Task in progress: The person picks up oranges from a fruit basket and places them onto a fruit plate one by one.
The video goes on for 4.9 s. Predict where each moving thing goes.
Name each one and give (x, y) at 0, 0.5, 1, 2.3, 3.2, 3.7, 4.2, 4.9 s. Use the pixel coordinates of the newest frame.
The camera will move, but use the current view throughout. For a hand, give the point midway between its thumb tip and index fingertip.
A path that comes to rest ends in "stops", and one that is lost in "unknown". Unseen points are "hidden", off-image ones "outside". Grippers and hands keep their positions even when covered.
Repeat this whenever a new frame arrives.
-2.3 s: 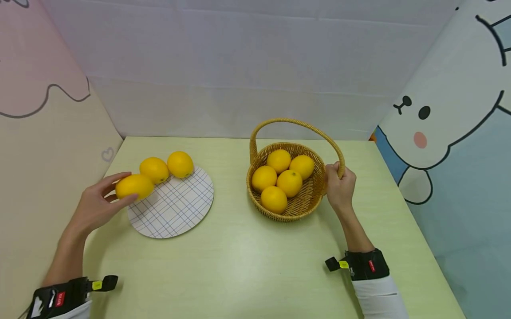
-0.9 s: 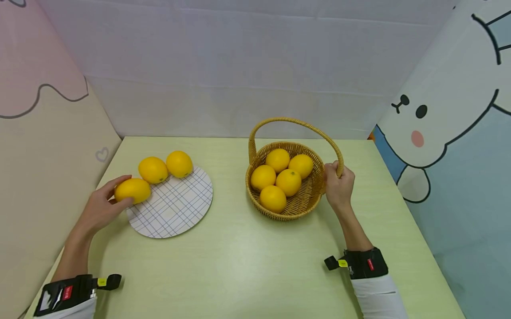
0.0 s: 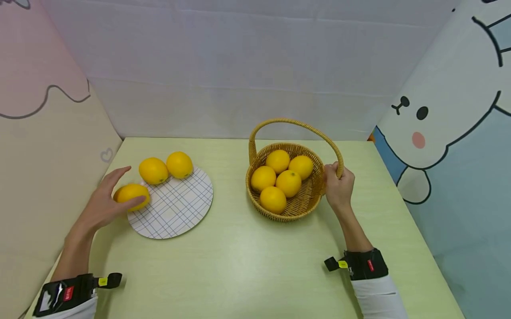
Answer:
left hand: (136, 182) (138, 179) (160, 177) (271, 189) (302, 181) (304, 185) (302, 187) (300, 186)

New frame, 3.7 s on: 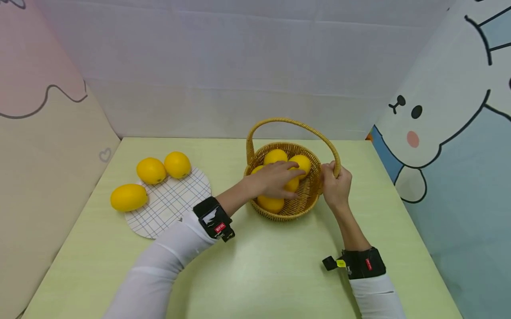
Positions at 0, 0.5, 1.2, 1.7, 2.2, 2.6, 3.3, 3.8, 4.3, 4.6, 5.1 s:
yellow oval citrus fruit: (288, 183) (289, 182) (289, 183) (292, 180) (296, 175) (298, 174) (288, 174) (274, 174) (258, 175) (239, 173) (202, 167)
left hand: (300, 185) (299, 188) (297, 186) (300, 183) (304, 177) (306, 173) (294, 174) (280, 173) (262, 176) (244, 174) (207, 166)

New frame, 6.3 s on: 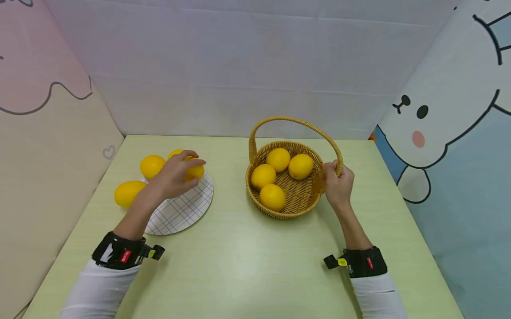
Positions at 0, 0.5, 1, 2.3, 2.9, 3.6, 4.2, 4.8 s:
left hand: (200, 171) (205, 176) (207, 178) (215, 167) (233, 175) (270, 188) (287, 195) (284, 200)

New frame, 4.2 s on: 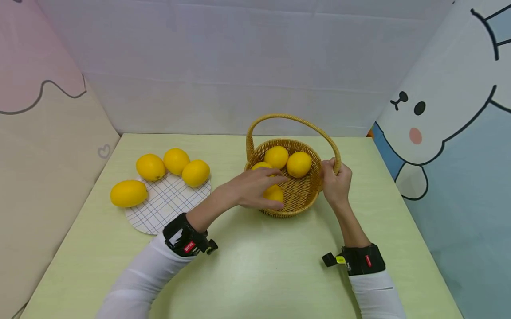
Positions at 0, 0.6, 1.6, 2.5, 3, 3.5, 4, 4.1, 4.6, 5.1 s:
yellow oval citrus fruit: (271, 197) (272, 197) (275, 196) (282, 183) (260, 180) (225, 177) (183, 176) (176, 176) (162, 178) (164, 180)
left hand: (284, 194) (282, 198) (283, 195) (288, 180) (266, 178) (230, 178) (188, 177) (182, 178) (168, 180) (171, 183)

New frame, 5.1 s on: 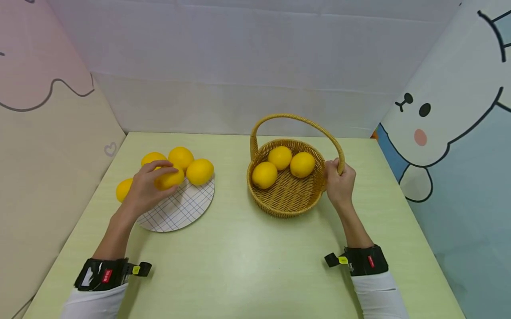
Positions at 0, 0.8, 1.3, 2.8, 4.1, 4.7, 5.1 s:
left hand: (176, 181) (177, 188) (176, 188) (223, 178) (278, 182) (272, 182) (272, 179)

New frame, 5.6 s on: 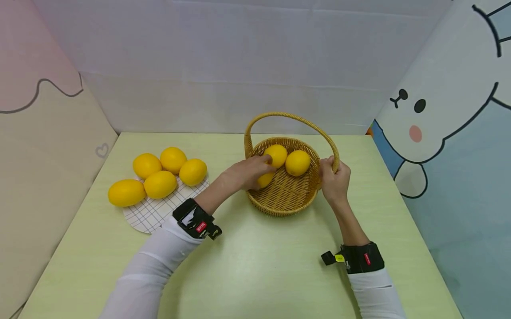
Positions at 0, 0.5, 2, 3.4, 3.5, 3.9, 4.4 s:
yellow oval citrus fruit: (263, 175) (268, 174) (268, 173) (188, 181) (181, 181) (152, 190) (135, 202)
left hand: (267, 181) (273, 177) (273, 174) (190, 183) (183, 185) (155, 193) (139, 205)

